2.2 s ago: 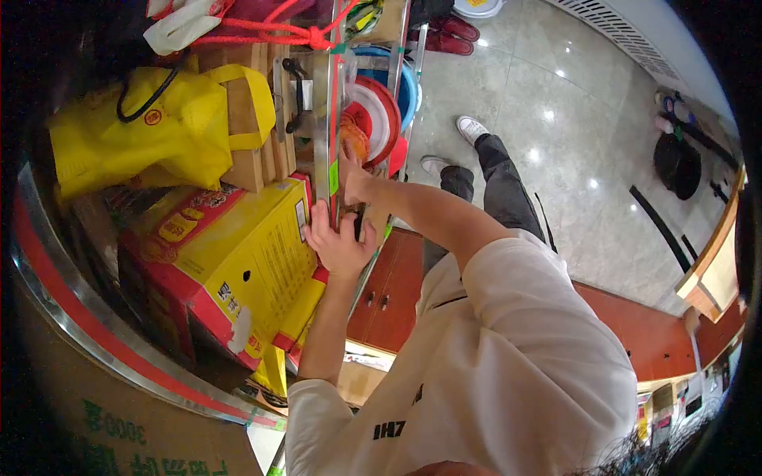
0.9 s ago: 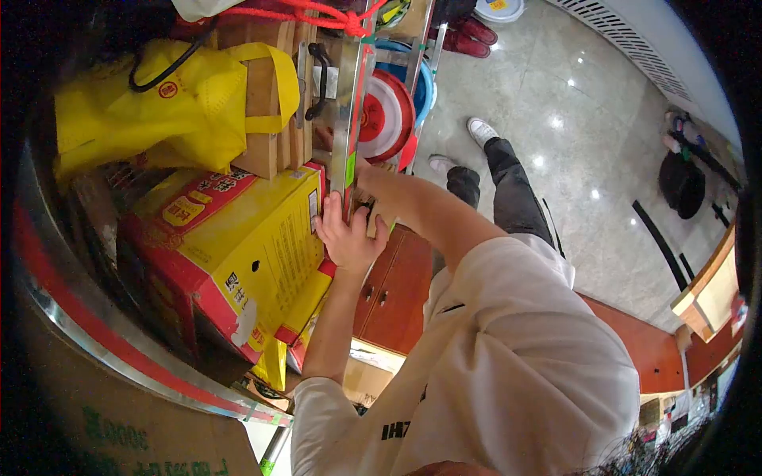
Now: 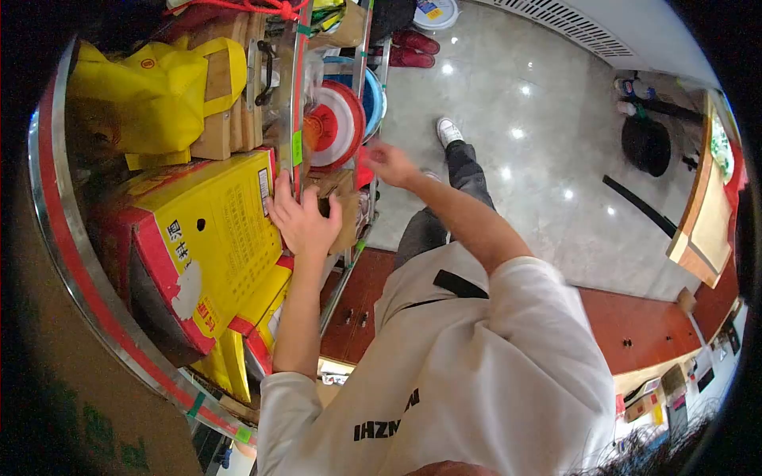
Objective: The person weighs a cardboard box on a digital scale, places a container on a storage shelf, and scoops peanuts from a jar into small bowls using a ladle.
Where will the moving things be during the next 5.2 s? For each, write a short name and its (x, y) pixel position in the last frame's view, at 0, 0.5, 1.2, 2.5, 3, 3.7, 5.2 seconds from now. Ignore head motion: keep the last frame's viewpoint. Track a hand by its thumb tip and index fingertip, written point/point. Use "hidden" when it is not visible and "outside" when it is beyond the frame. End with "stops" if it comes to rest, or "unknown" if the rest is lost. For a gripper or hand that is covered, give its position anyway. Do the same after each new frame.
clear jar with orange contents: (310, 131) (300, 130) (286, 129) (270, 124) (270, 124) (286, 127) (300, 124)
right hand: (364, 162)/(367, 152) (288, 188)/(283, 174) (299, 186)/(295, 177) (356, 178)/(367, 177) (324, 173)/(313, 153) (313, 160)/(299, 150) (293, 184)/(281, 177)

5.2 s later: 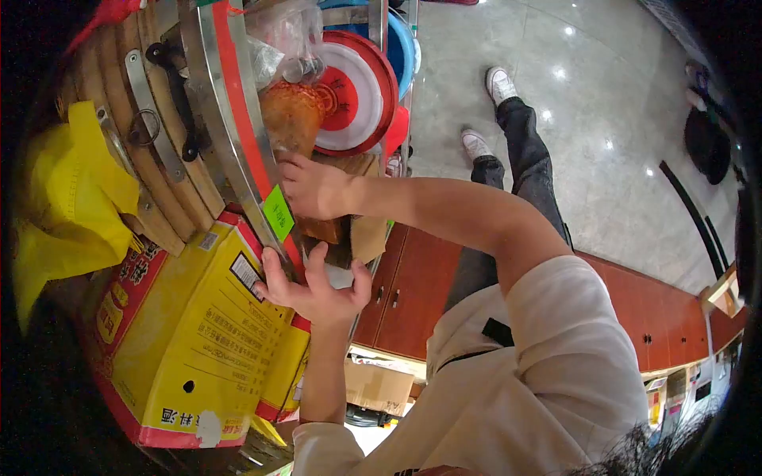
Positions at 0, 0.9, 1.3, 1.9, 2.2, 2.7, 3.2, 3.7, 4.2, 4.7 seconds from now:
left hand: (353, 259)/(320, 245) (349, 271)/(319, 261) (354, 291)/(328, 287) (553, 318)/(570, 301) (595, 327)/(613, 312) (614, 307)/(630, 288) (674, 297)/(681, 281) (671, 367)/(673, 360) (701, 315)/(704, 305) (709, 326)/(711, 319)
right hand: (295, 210)/(277, 202) (541, 225)/(549, 213) (567, 279)/(571, 270) outside outside outside outside (639, 423)/(639, 422) (671, 384)/(671, 381) (656, 344)/(654, 338)

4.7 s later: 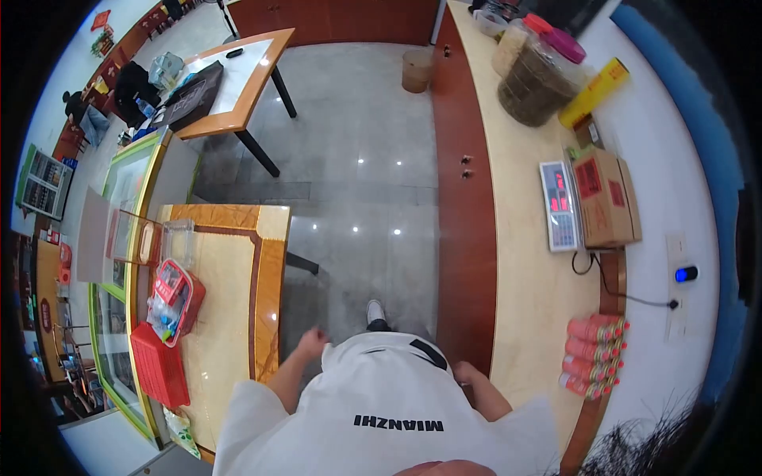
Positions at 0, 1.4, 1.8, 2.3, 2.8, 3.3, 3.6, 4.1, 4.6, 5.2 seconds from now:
left hand: (329, 339)/(322, 336) (317, 38)/(312, 42) (315, 29)/(312, 32) outside outside outside outside outside outside outside
right hand: (448, 378)/(451, 367) (400, 73)/(404, 80) (380, 36)/(386, 40) (348, 0)/(353, 2) (346, 1)/(347, 3) outside outside outside outside outside

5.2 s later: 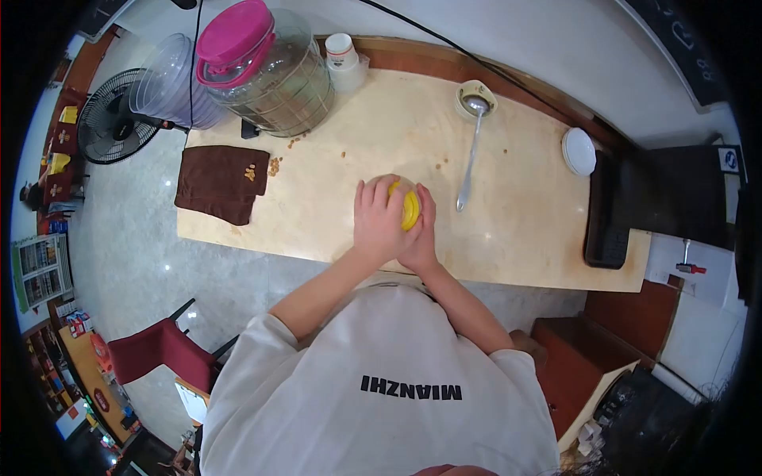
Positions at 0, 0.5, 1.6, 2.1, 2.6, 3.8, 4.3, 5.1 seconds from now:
clear plastic peanut jar: (407, 214) (401, 216) (390, 206) (413, 88) stops
yellow jar lid: (402, 207) (397, 211) (309, 191) stops
metal ladle: (473, 152) (473, 152) (473, 152) (473, 152) (482, 141) (575, 267) (560, 259) (496, 196)
small pale green patterned bowl: (475, 99) (475, 99) (475, 99) (475, 99) (475, 99) (481, 100) (496, 108) (384, 189)
left hand: (417, 217)/(406, 188) (403, 238)/(412, 189) (322, 206)/(300, 202) (318, 204)/(294, 197) (319, 204)/(296, 195) (491, 122)/(480, 81) (500, 134)/(496, 91) (395, 209)/(372, 175)
right hand: (385, 229)/(422, 190) (376, 240)/(420, 188) (378, 238)/(417, 184) (401, 147)/(450, 123) (466, 183)/(480, 170) (554, 291)/(549, 303) (543, 292)/(543, 291) (504, 289)/(500, 234)

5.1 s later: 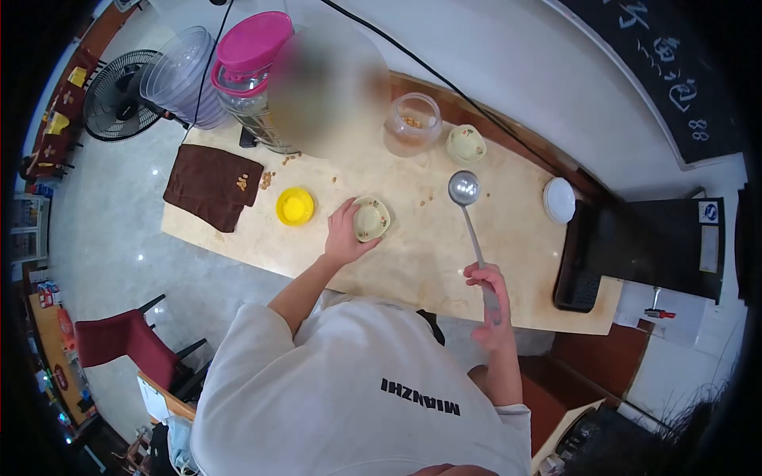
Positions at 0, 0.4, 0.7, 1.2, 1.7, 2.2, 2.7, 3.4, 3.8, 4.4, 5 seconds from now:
clear plastic peanut jar: (412, 125) (412, 125) (412, 125) (388, 142) (397, 112) stops
metal ladle: (475, 240) (397, 134) (356, 128) (366, 138) (384, 160) (389, 256) (381, 270) (425, 278) (466, 291) (491, 293) (534, 294)
small pale green patterned bowl: (369, 219) (365, 217) (362, 217) (360, 217) (364, 218) (368, 218) (369, 221) (370, 221) (373, 223) (374, 206) (368, 197)
left hand: (377, 239)/(359, 204) (374, 238)/(356, 206) (374, 238)/(355, 207) (373, 238)/(353, 206) (374, 239)/(354, 206) (375, 241)/(353, 205) (376, 243)/(354, 203) (368, 218)/(355, 196) (398, 197)/(387, 152) (378, 229)/(373, 183) (470, 172)/(464, 130)
right hand: (473, 325)/(475, 275) (466, 171)/(465, 171) (416, 135)/(419, 134) (438, 110)/(433, 129) (485, 152)/(471, 170) (451, 277)/(438, 281) (397, 303)/(395, 296) (426, 306)/(422, 303) (453, 320)/(447, 315) (471, 321)/(465, 317) (505, 325)/(498, 323)

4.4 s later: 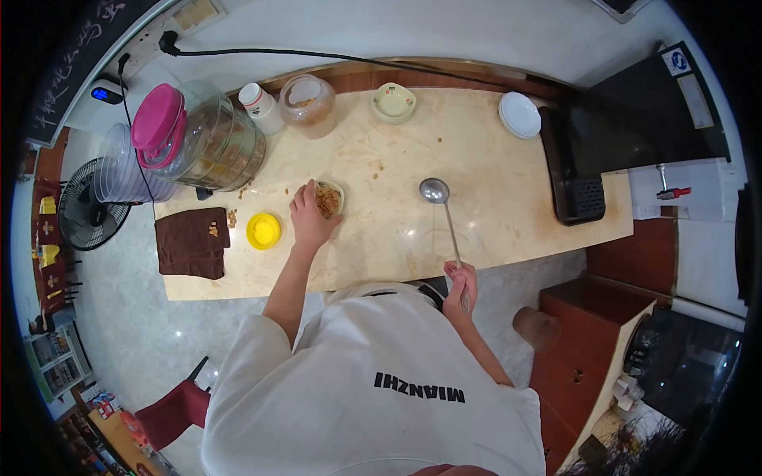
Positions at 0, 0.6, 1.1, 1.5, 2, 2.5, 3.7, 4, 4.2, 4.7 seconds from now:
clear plastic peanut jar: (308, 106) (308, 106) (308, 106) (308, 106) (308, 106) (308, 106) (284, 149) (285, 153) (283, 160) (279, 167)
metal ladle: (454, 238) (497, 229) (522, 210) (490, 208) (376, 123) (290, 114) (270, 164) (265, 169) (265, 177) (263, 180)
small pale green patterned bowl: (394, 101) (391, 103) (389, 103) (394, 193) (332, 243) stops
left hand: (339, 219)/(313, 180) (406, 126)/(380, 90) (407, 117)/(383, 84) (407, 209)/(389, 167) (344, 260)/(316, 233) stops
right hand: (459, 274)/(453, 272) (502, 265)/(496, 265) (528, 249)/(520, 250) (500, 250)/(491, 249) (398, 169)/(395, 169) (299, 120)/(301, 121) (276, 164)/(282, 162) (270, 172)/(278, 168) (271, 178)/(281, 174) (266, 181)/(274, 175)

